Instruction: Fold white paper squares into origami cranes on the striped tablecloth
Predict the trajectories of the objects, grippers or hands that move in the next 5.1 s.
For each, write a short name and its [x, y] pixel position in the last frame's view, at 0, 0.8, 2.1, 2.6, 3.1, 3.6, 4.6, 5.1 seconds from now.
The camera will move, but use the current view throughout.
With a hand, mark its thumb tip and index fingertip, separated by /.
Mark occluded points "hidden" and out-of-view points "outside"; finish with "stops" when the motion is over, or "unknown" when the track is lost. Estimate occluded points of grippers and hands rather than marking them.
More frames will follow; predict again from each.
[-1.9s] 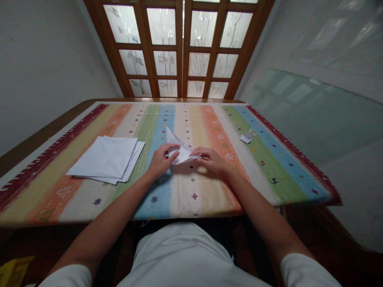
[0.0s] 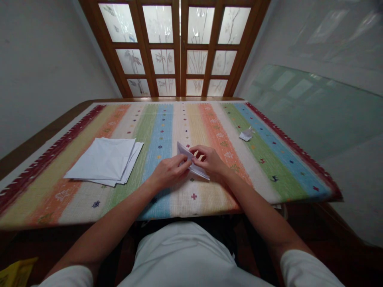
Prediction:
partly folded white origami paper: [193, 162] [186, 148] [186, 148] [187, 156] [184, 160] [185, 165] stops
left hand: [186, 169]/[191, 165] [181, 158]/[182, 156] [177, 154]/[172, 136] [174, 162]/[178, 159] [175, 160]/[177, 157] [184, 168]/[186, 163] [183, 169]/[187, 170] [183, 168]/[185, 168]
right hand: [191, 160]/[188, 156] [194, 148]/[195, 148] [190, 153]/[193, 153] [193, 155]/[195, 155] [193, 177]/[185, 167] [187, 173]/[189, 174] [191, 165]/[189, 157] [193, 161]/[191, 157]

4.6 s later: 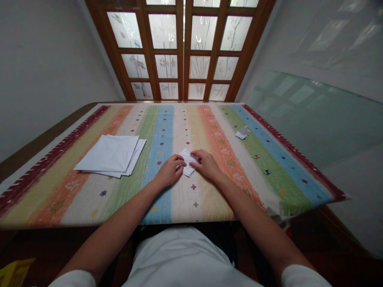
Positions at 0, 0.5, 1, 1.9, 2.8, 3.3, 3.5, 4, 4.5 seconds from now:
left hand: [182, 167]/[187, 168] [182, 166]/[185, 166] [181, 167]/[183, 154] [182, 167]/[186, 164] [181, 167]/[182, 164] [182, 163]/[181, 149] [185, 170]/[186, 166] [183, 164]/[184, 163] [181, 166]/[182, 165]
right hand: [190, 163]/[189, 156] [192, 160]/[190, 155] [195, 160]/[190, 157] [192, 161]/[191, 161] [193, 165]/[192, 156] [198, 159]/[198, 161] [194, 166]/[194, 168] [189, 167]/[191, 167] [192, 163]/[190, 155]

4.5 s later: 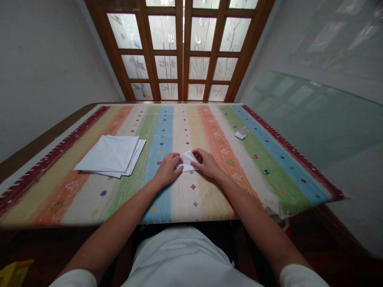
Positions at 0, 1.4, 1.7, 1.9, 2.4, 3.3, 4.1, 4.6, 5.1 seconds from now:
left hand: [181, 167]/[182, 165] [178, 161]/[183, 158] [186, 175]/[186, 164] [186, 175]/[186, 161] [189, 179]/[187, 158] [187, 168]/[184, 155] [187, 166]/[186, 157] [183, 165]/[187, 158] [182, 165]/[188, 157]
right hand: [191, 163]/[190, 156] [194, 159]/[191, 155] [195, 159]/[193, 162] [193, 162]/[194, 164] [195, 158]/[195, 153] [184, 170]/[184, 164] [187, 166]/[183, 157] [194, 155]/[194, 150] [190, 161]/[191, 157]

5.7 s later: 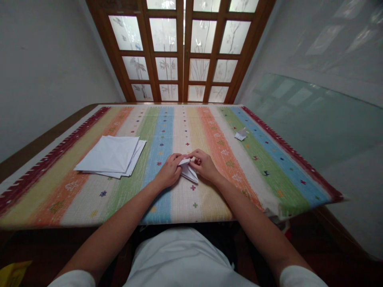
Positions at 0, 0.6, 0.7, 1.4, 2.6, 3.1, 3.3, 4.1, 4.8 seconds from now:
partly folded white origami paper: [189, 171] [188, 172] [188, 172] [188, 173] [184, 161] [185, 158] [185, 158] [188, 165] [188, 165]
left hand: [178, 167]/[189, 158] [180, 171]/[182, 174] [180, 172]/[183, 172] [185, 160]/[184, 155] [179, 163]/[181, 156] [179, 165]/[178, 157] [180, 166]/[179, 159] [185, 175]/[183, 159] [187, 175]/[184, 157]
right hand: [189, 162]/[185, 160] [189, 167]/[186, 163] [188, 168]/[187, 163] [188, 166]/[185, 157] [190, 167]/[188, 168] [197, 163]/[189, 158] [195, 160]/[192, 158] [196, 159]/[194, 157] [191, 156]/[192, 156]

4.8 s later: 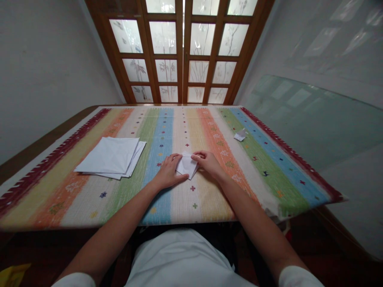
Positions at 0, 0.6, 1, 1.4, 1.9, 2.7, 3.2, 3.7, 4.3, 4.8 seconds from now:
partly folded white origami paper: [188, 166] [187, 164] [186, 162] [186, 163] [189, 166] [189, 172] [187, 173] [187, 173] [189, 176] [188, 171]
left hand: [187, 176]/[184, 157] [189, 174]/[185, 156] [188, 168]/[185, 156] [184, 168]/[187, 157] [182, 170]/[188, 158] [179, 176]/[190, 159] [182, 163]/[186, 160] [184, 171]/[187, 160] [186, 178]/[188, 173] [184, 173]/[182, 167]
right hand: [190, 157]/[192, 157] [187, 164]/[187, 158] [187, 169]/[185, 166] [189, 161]/[188, 155] [190, 160]/[193, 160] [192, 166]/[191, 163] [188, 167]/[184, 162] [189, 165]/[184, 164] [190, 172]/[187, 171] [190, 171]/[190, 164]

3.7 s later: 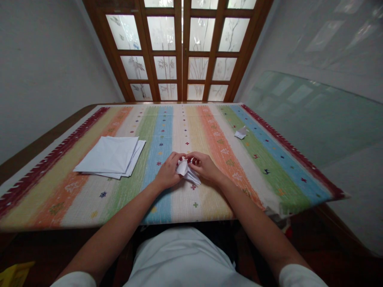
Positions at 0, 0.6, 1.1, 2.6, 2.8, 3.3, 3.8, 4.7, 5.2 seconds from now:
partly folded white origami paper: [187, 171] [190, 175] [188, 169] [187, 167] [186, 167] [182, 164] [181, 161] [185, 160] [188, 156]
left hand: [184, 169]/[187, 158] [186, 177]/[188, 172] [184, 172]/[183, 165] [178, 164]/[177, 159] [178, 165]/[180, 166] [182, 156]/[183, 159] [178, 156]/[180, 156] [180, 156]/[180, 151] [184, 163]/[183, 157]
right hand: [189, 164]/[185, 162] [190, 171]/[188, 170] [190, 170]/[190, 163] [190, 163]/[191, 163] [191, 164]/[191, 158] [187, 164]/[183, 159] [186, 168]/[185, 163] [190, 154]/[191, 154] [194, 156]/[191, 157]

